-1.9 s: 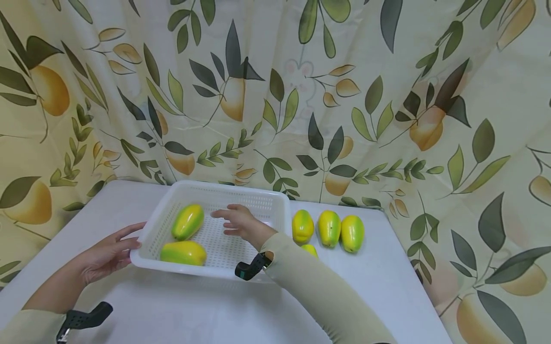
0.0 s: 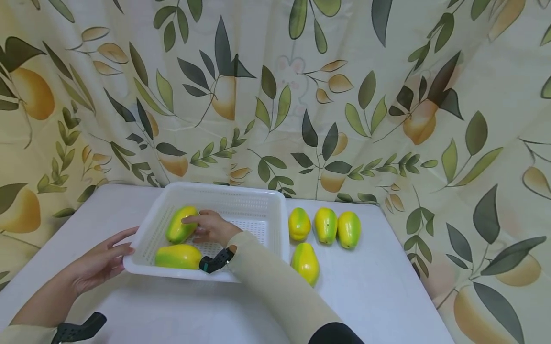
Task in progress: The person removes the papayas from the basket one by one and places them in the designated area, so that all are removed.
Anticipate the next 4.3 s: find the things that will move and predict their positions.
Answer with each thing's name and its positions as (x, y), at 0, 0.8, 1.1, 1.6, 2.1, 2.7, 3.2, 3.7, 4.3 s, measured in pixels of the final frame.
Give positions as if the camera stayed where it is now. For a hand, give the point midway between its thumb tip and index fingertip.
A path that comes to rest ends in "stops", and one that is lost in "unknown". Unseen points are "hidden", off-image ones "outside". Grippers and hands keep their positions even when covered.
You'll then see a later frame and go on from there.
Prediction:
yellow-green papaya: (182, 225) (181, 224) (181, 224) (182, 224) (186, 224) (199, 224) (206, 224) (209, 226) (221, 230)
right hand: (201, 216) (200, 218) (200, 218) (199, 218) (197, 218) (210, 216) (218, 217) (221, 218) (233, 220)

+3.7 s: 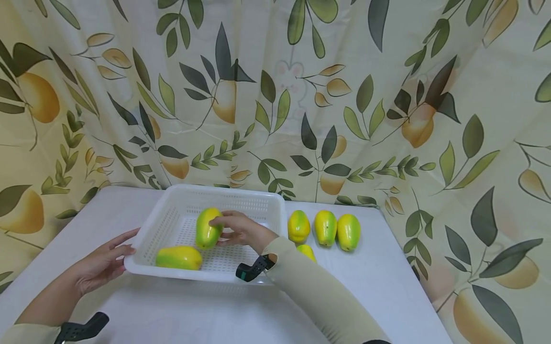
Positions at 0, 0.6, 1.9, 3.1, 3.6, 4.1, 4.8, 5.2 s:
yellow-green papaya: (208, 227) (220, 231) (234, 237) (249, 240) (259, 241) (272, 242) (295, 243) (308, 246)
right hand: (221, 220) (233, 222) (249, 228) (265, 228) (276, 229) (290, 230) (313, 230) (326, 233)

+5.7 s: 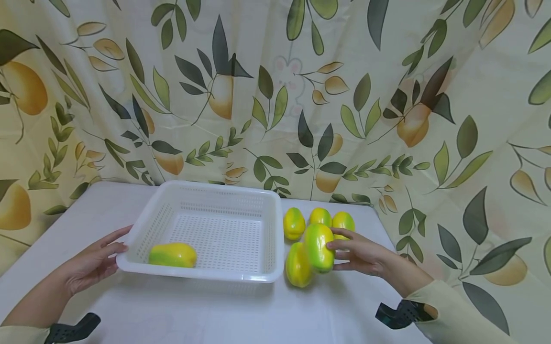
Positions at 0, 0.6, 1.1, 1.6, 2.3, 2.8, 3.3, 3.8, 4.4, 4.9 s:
yellow-green papaya: (319, 247) (330, 257) (327, 266) stops
right hand: (337, 236) (348, 247) (345, 256) (345, 257) (343, 257) (346, 258) (352, 259) (356, 239) (309, 220) (270, 218)

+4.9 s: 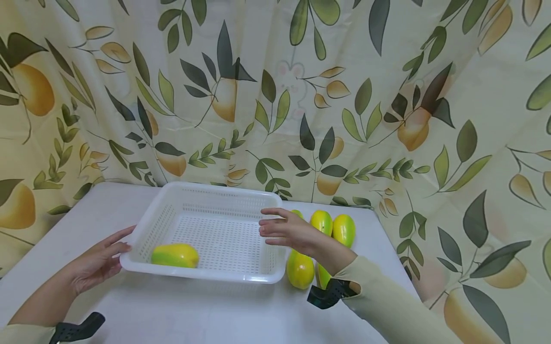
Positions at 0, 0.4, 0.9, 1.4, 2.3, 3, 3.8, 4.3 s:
right hand: (272, 219) (252, 216) (229, 221) (210, 228) (195, 242) (193, 247) (192, 251) (192, 252)

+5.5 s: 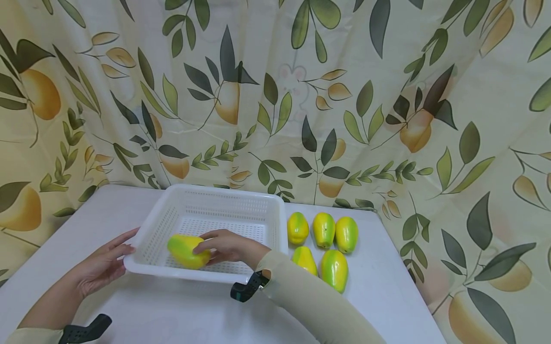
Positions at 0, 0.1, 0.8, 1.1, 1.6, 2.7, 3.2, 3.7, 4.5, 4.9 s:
yellow-green papaya: (189, 251) (191, 250) (205, 247) (210, 246) (219, 245) (232, 243) (236, 242) (244, 242) (254, 242) (263, 242)
right hand: (206, 246) (207, 245) (220, 244) (226, 243) (234, 242) (247, 240) (253, 239) (261, 239) (272, 240) (281, 241)

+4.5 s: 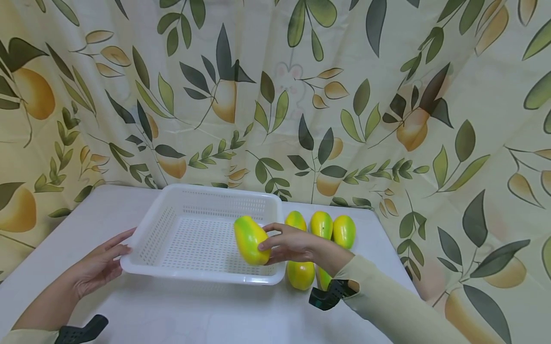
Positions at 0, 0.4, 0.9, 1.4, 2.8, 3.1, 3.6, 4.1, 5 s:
yellow-green papaya: (251, 241) (261, 241) (272, 242) (291, 243) (340, 256) (348, 258) (358, 261) (361, 265) (360, 271)
right hand: (269, 239) (278, 240) (290, 240) (309, 240) (358, 254) (365, 258) (375, 262) (377, 265) (377, 271)

